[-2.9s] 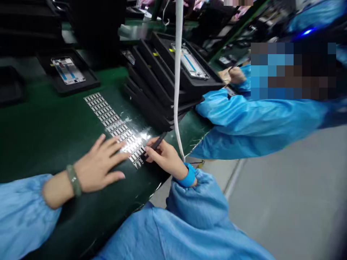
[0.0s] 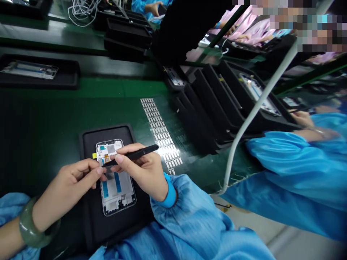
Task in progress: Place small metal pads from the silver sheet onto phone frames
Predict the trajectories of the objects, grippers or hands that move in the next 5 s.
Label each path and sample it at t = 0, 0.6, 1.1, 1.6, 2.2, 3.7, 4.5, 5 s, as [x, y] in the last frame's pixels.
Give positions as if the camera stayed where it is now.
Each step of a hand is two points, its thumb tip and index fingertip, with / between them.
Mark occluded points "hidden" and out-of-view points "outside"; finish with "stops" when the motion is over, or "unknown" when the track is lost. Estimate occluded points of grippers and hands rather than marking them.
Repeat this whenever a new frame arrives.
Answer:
black tweezers: [132, 155] [132, 157] [137, 137] [124, 133] [123, 134] [121, 133] [124, 132] [121, 134]
small metal pad: [102, 167] [102, 166] [107, 150] [106, 145] [106, 145] hidden hidden hidden
left hand: [104, 168]/[103, 177] [102, 173]/[100, 180] [101, 166]/[96, 167] [101, 167]/[99, 154] [100, 165]/[106, 149] [102, 164]/[107, 148] stops
right hand: [116, 157]/[118, 152] [115, 161]/[115, 155] [122, 135]/[124, 136] [110, 135]/[115, 133] [110, 137]/[113, 134] [111, 135]/[111, 130] [113, 135]/[114, 132] [111, 136]/[112, 134]

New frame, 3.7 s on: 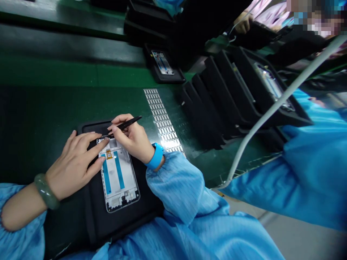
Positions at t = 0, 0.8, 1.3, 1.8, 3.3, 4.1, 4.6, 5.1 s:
black tweezers: [124, 126] [126, 125] [123, 127] [123, 127] [125, 125] [123, 131] stops
left hand: [102, 158]/[108, 141] [103, 158]/[110, 141] [102, 158]/[110, 141] [102, 157]/[109, 141] [102, 157]/[108, 140] [104, 141]/[103, 136] [104, 139]/[101, 136] [102, 137]/[99, 139]
right hand: [112, 128]/[112, 122] [114, 128]/[115, 124] [113, 128]/[114, 127] [113, 129]/[113, 128] [113, 126]/[115, 125] [111, 132]/[111, 131] [109, 134]/[108, 132] [110, 131]/[110, 130]

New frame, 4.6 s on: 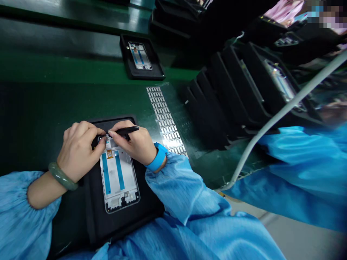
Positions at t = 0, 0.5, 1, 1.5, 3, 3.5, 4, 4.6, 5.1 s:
black tweezers: [123, 131] [124, 130] [122, 126] [121, 121] [223, 122] [297, 171] [231, 150] [220, 145] [205, 160]
black tray with phone frame: [118, 175] [118, 175] [118, 175] [118, 175] [118, 175] [84, 123] [66, 53] [63, 39] hidden
black tray with phone frame: [140, 56] [140, 56] [140, 56] [140, 56] [140, 56] [140, 56] [140, 56] [142, 40] [140, 94]
left hand: [105, 138]/[103, 135] [103, 135]/[100, 137] [104, 142]/[101, 134] [105, 142]/[101, 133] [135, 152]/[124, 141] [118, 105]/[114, 98] [91, 66]/[88, 60] [130, 70]/[121, 73] unknown
right hand: [110, 133]/[110, 131] [111, 130]/[112, 129] [109, 130]/[110, 127] [109, 126]/[111, 123] [198, 104]/[197, 103] [259, 148]/[270, 149] [215, 140]/[219, 139] [206, 138]/[207, 138] [192, 158]/[192, 157]

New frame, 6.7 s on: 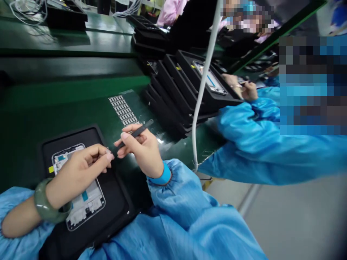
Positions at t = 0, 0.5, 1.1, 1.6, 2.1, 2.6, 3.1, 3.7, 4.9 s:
black tweezers: [133, 136] [89, 134] [86, 137] [83, 139] [85, 133] [83, 139] [83, 140] [82, 138] [77, 141]
black tray with phone frame: [79, 185] [86, 188] [89, 189] stops
small metal pad: [110, 152] [67, 152] [69, 156] [68, 157] hidden hidden hidden hidden hidden
left hand: [116, 155]/[111, 163] [69, 182]/[64, 161] [71, 183]/[67, 165] [69, 182]/[74, 160] [72, 179]/[73, 159] stops
right hand: [122, 133]/[123, 130] [72, 137]/[80, 135] [69, 143]/[77, 140] [68, 149]/[73, 141] [70, 138]/[74, 134] [71, 146]/[71, 141] [70, 147]/[67, 142] [70, 145]/[71, 142] [65, 148]/[66, 145]

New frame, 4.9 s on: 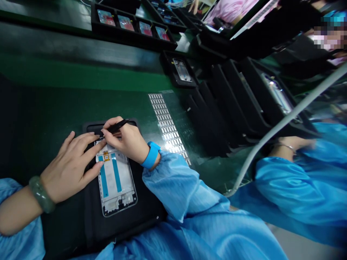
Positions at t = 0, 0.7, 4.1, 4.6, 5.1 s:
black tweezers: [114, 128] [113, 132] [216, 173] [198, 170] [201, 165]
left hand: [100, 162]/[105, 142] [100, 162]/[103, 142] [124, 106]/[120, 95] [169, 196]/[174, 182] [170, 193]/[173, 183]
right hand: [104, 131]/[104, 129] [104, 132]/[103, 131] [200, 163]/[198, 166] [187, 164]/[185, 159] [189, 158]/[186, 154]

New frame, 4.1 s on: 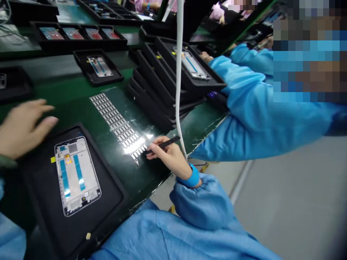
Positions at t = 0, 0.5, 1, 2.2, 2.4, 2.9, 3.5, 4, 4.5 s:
black tweezers: [163, 145] [152, 148] [150, 144] [82, 133] [78, 137] [74, 143] [74, 144] [71, 145] [69, 138]
black tray with phone frame: [76, 178] [76, 178] [76, 178] [80, 190] [82, 195] stops
small metal pad: hidden hidden [138, 161] [57, 152] [54, 159] [52, 163] [53, 163] hidden hidden
left hand: [59, 124]/[58, 112] [135, 183]/[139, 168] [136, 180]/[139, 168] [60, 177]/[58, 157] [62, 185]/[56, 169] [62, 188]/[55, 174] [61, 187]/[58, 170] [60, 185]/[62, 166] [61, 183]/[61, 166]
right hand: [148, 143]/[152, 144] [142, 148]/[142, 144] [139, 144]/[139, 139] [62, 136]/[66, 131] [56, 141]/[62, 137] [51, 150]/[56, 146] [51, 151]/[56, 146] [49, 150]/[53, 145] [50, 147]/[51, 135]

